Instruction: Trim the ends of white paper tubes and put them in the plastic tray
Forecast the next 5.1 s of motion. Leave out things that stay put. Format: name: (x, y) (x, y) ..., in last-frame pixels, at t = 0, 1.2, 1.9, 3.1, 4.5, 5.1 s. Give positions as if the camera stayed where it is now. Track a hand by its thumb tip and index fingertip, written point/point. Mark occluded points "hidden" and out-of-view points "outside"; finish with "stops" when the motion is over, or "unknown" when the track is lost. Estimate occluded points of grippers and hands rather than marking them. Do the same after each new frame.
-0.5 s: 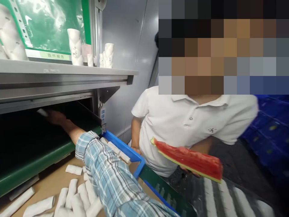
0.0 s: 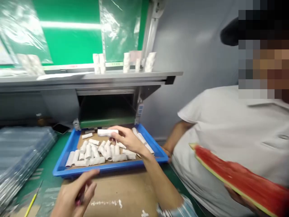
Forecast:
white paper tube: (108, 133) (114, 130) (119, 132) (118, 132) stops
small pink trimming tool: hidden (98, 139) (104, 144) (101, 143) (100, 142) (98, 141)
right hand: (108, 131)/(105, 130) (122, 129)/(115, 121) (127, 127)/(118, 125) (127, 130)/(120, 128) (125, 131)/(119, 128) (124, 133)/(119, 129)

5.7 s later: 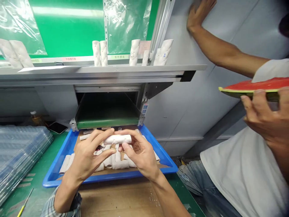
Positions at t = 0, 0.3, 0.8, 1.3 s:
white paper tube: (117, 139) (116, 142) (115, 145) (116, 145)
small pink trimming tool: (76, 155) (67, 155) stops
left hand: (111, 146)/(111, 130) (108, 146)/(108, 134) (110, 149)/(109, 138) (112, 150)/(109, 137)
right hand: (122, 143)/(119, 133) (121, 145)/(116, 136) (119, 148)/(114, 139) (119, 148)/(115, 140)

